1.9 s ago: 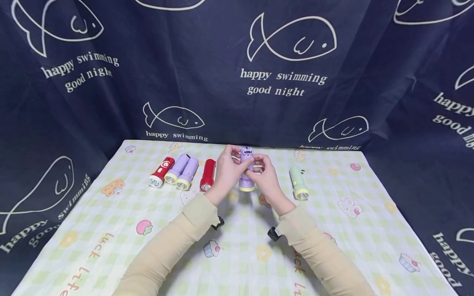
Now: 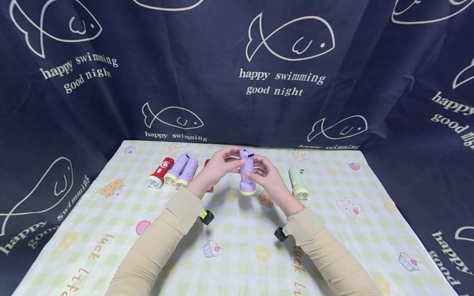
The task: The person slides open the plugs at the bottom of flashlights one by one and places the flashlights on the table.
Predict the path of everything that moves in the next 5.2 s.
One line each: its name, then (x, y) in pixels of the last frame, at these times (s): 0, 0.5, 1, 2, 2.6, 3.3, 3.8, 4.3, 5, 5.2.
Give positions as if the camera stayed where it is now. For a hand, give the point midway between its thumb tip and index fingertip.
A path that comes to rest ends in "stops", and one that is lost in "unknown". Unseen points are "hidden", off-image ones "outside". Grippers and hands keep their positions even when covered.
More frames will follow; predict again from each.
left hand: (249, 157) (249, 157) (247, 156) (248, 156) (249, 157) (252, 160) (254, 164) (255, 165) (254, 162) (254, 162)

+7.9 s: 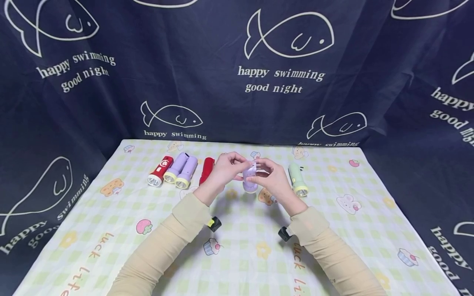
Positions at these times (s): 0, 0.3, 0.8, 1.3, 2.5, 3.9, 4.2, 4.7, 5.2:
purple flashlight: (250, 176) (249, 176) (249, 178) (249, 176) (258, 171) (257, 171) (256, 169) (256, 165) (257, 166)
right hand: (255, 170) (253, 171) (253, 172) (255, 169) (264, 160) (264, 160) (265, 162) (264, 167) (265, 168)

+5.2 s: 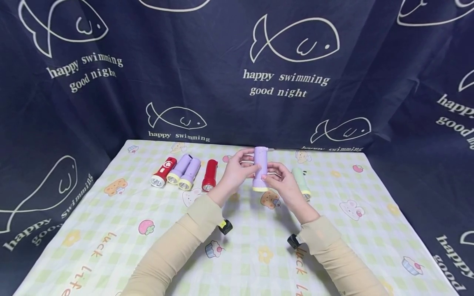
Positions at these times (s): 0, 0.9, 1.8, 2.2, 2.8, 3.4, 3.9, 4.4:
purple flashlight: (261, 169) (270, 167) (274, 170) (274, 172) (278, 176) (279, 179) stops
left hand: (262, 158) (270, 168) (276, 174) (276, 176) (281, 180) (283, 183) stops
right hand: (269, 171) (278, 170) (282, 171) (283, 173) (287, 177) (289, 180) stops

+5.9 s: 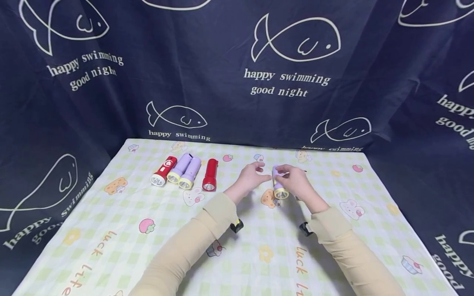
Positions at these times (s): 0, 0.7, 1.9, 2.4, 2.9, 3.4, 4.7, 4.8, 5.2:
left hand: (273, 171) (250, 161) (215, 164) (213, 165) (213, 167) (216, 166) (217, 168) (217, 167) (219, 163)
right hand: (281, 173) (262, 165) (232, 168) (226, 169) (221, 172) (218, 174) (216, 179) (216, 178) (220, 174)

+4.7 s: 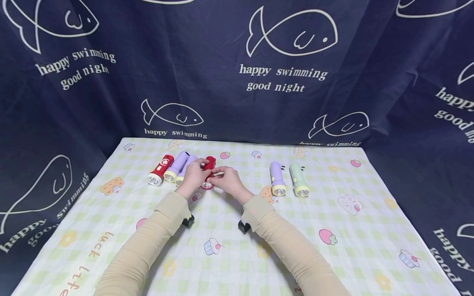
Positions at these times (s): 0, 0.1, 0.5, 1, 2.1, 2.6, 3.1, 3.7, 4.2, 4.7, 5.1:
red flashlight: (209, 172) (209, 172) (211, 168) (216, 165) (221, 167) (223, 166) (224, 167) (227, 171) (230, 171) (231, 171) (234, 174)
left hand: (214, 166) (214, 166) (216, 162) (220, 159) (225, 161) (225, 161) (225, 156) (229, 154) (231, 156) (233, 159) (236, 162)
right hand: (213, 177) (213, 177) (217, 172) (224, 164) (228, 161) (230, 160) (232, 161) (235, 164) (237, 165) stops

